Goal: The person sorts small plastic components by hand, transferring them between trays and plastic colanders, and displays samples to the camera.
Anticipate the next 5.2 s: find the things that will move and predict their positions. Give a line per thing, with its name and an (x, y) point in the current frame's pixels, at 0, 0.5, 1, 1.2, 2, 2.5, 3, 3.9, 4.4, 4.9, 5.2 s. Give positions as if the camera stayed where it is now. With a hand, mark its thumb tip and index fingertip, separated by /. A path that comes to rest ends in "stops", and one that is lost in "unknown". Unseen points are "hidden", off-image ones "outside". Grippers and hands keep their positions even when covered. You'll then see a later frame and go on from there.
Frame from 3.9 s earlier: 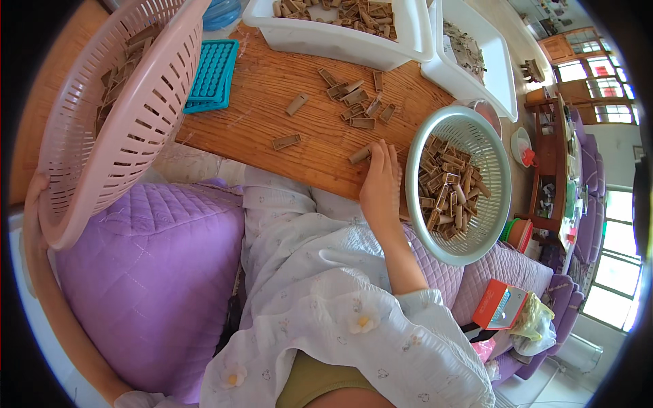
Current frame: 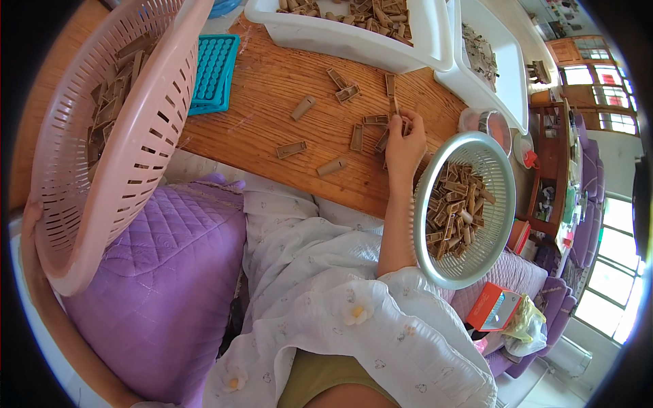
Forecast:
pink plastic colander: hidden hidden (118, 126) (122, 124) (121, 122) (127, 125) (132, 124) (139, 130) (144, 130) (141, 125) (144, 120)
brown plastic shell piece: hidden (265, 113) (265, 113) (265, 113) (265, 113) (265, 113) (267, 99) hidden hidden hidden hidden
pair of brown plastic pieces: (342, 87) (342, 87) (342, 85) (347, 85) (307, 109) hidden hidden hidden hidden hidden hidden
right hand: (395, 119)/(400, 116) (384, 127)/(389, 117) (346, 89)/(365, 92) (352, 96)/(367, 97) (311, 116)/(323, 104) (423, 207)/(462, 144) (265, 117)/(268, 108) (379, 86)/(381, 74) (403, 121)/(404, 108) (373, 113)/(359, 104) (365, 144)/(355, 135)

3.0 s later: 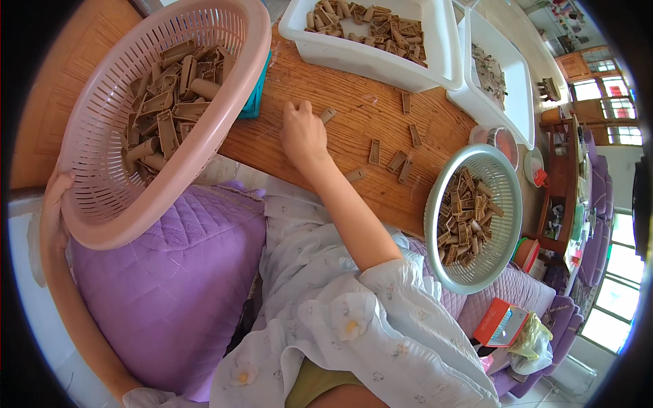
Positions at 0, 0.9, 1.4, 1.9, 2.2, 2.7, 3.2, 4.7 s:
pink plastic colander: (165, 120) (171, 127) (174, 129) (172, 123) (177, 118) (174, 118) (176, 111) (164, 139)
brown plastic shell piece: (406, 103) (397, 93) hidden hidden hidden hidden hidden hidden
left hand: (67, 173)/(80, 148) (63, 170)/(77, 155) (66, 174)/(72, 165) (65, 171)/(74, 157) (68, 165)/(79, 150) (71, 164)/(78, 148) (73, 162)/(78, 146) (107, 107)/(110, 105)
right hand: (290, 127)/(293, 119) (395, 104)/(397, 92) (416, 137)/(418, 124) (389, 128)/(377, 119) (381, 157)/(372, 149) (337, 115)/(328, 108) (101, 73)/outside (400, 153)/(408, 142)

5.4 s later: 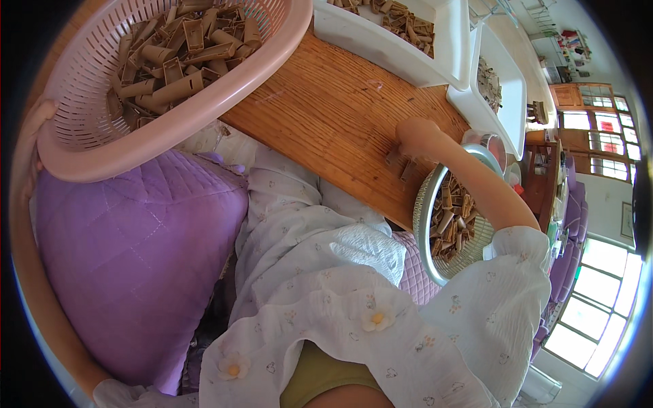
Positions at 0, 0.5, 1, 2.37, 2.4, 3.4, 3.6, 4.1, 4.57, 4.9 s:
pink plastic colander: (173, 71) (166, 75) (174, 67) (168, 68) (168, 67) (158, 71) (169, 62) (168, 64) stops
left hand: (59, 89)/(69, 83) (53, 101)/(62, 96) (55, 95)/(63, 89) (56, 100)/(63, 86) (57, 99)/(64, 84) (54, 101)/(60, 86) (60, 94)/(65, 80) (61, 96)/(66, 81) (60, 99)/(67, 78) (57, 107)/(67, 88)
right hand: (399, 152)/(407, 144) outside (413, 131)/(426, 129) (400, 151)/(405, 139) (402, 158)/(408, 147) (401, 164)/(409, 140) (396, 164)/(409, 153) (401, 167)/(414, 153) (374, 50)/(370, 36) outside

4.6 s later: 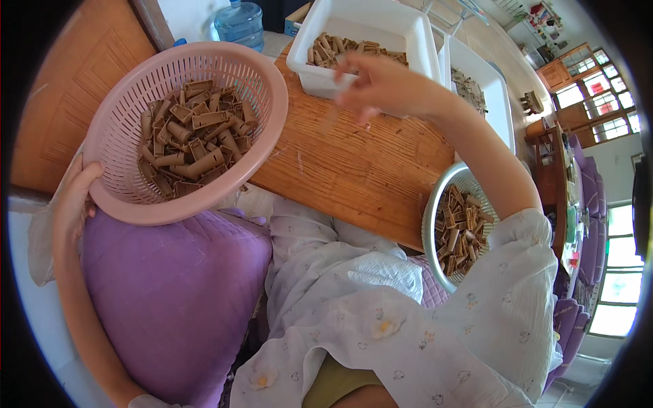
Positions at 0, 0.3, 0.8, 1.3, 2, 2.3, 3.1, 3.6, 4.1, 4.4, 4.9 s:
pink plastic colander: (186, 133) (184, 134) (183, 140) (179, 150) (184, 155) (183, 159) (181, 151) (183, 151) (181, 154) (185, 150) (185, 149)
large white plastic tray: (367, 46) (367, 46) (371, 63) (367, 94) stops
handful of brown plastic pieces: hidden hidden hidden hidden hidden hidden (359, 67) (362, 54) (356, 77) (361, 65) (480, 213)
left hand: (99, 161)/(99, 143) (97, 168)/(101, 151) (96, 175)/(100, 161) (93, 174)/(96, 162) (94, 176)/(93, 166) (93, 182)/(92, 170) (97, 181)/(99, 166) (98, 178)/(99, 165) (96, 179)/(98, 166) (99, 175)/(100, 164) (97, 170)/(99, 160)
right hand: (343, 105)/(341, 92) (352, 18)/outside (386, 135)/(376, 114) (377, 91)/(377, 84) (356, 61)/(352, 57) (330, 63)/(327, 56) (356, 75)/(358, 64) (357, 58)/(357, 53) (354, 78)/(357, 69) (363, 72)/(364, 61) (514, 192)/(492, 153)

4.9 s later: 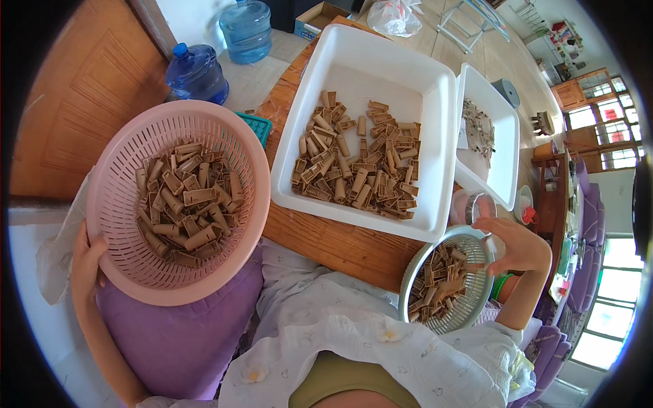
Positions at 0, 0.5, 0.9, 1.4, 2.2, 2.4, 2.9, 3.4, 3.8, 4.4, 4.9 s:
right hand: (486, 275)/(477, 228) (354, 127)/(345, 115) (348, 116)/(339, 109) (375, 120)/(375, 113) (378, 124)/(375, 112) (380, 118)/(381, 107) (375, 118)/(383, 107) (374, 112)/(378, 95) (377, 118)/(373, 103) (472, 268)/(461, 220) (369, 86)/(378, 78)

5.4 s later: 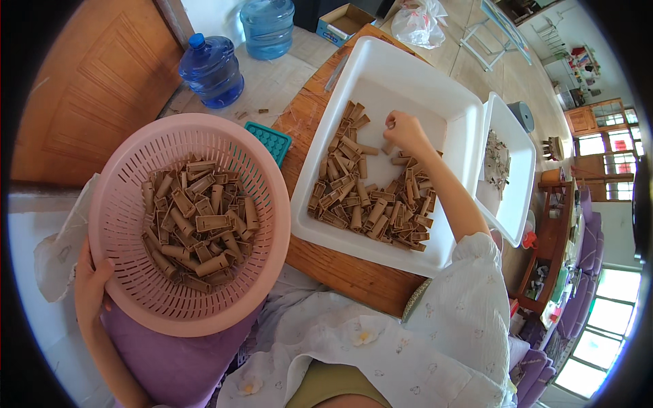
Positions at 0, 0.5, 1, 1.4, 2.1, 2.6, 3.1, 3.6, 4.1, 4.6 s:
handful of brown plastic pieces: (391, 124) (361, 105) (351, 101) (349, 105) (186, 202) hidden hidden hidden hidden hidden
handful of brown plastic pieces: hidden hidden hidden hidden hidden (347, 129) (368, 116) (362, 134) (353, 134) (375, 132)
right hand: (383, 131)/(389, 126) (357, 117)/(372, 107) (347, 105)/(361, 94) (341, 111)/(349, 107) (233, 161)/(196, 119) (351, 139)/(349, 126) (358, 123)/(367, 118) (359, 134)/(365, 124) (356, 130)/(360, 123) (363, 142)/(370, 132)

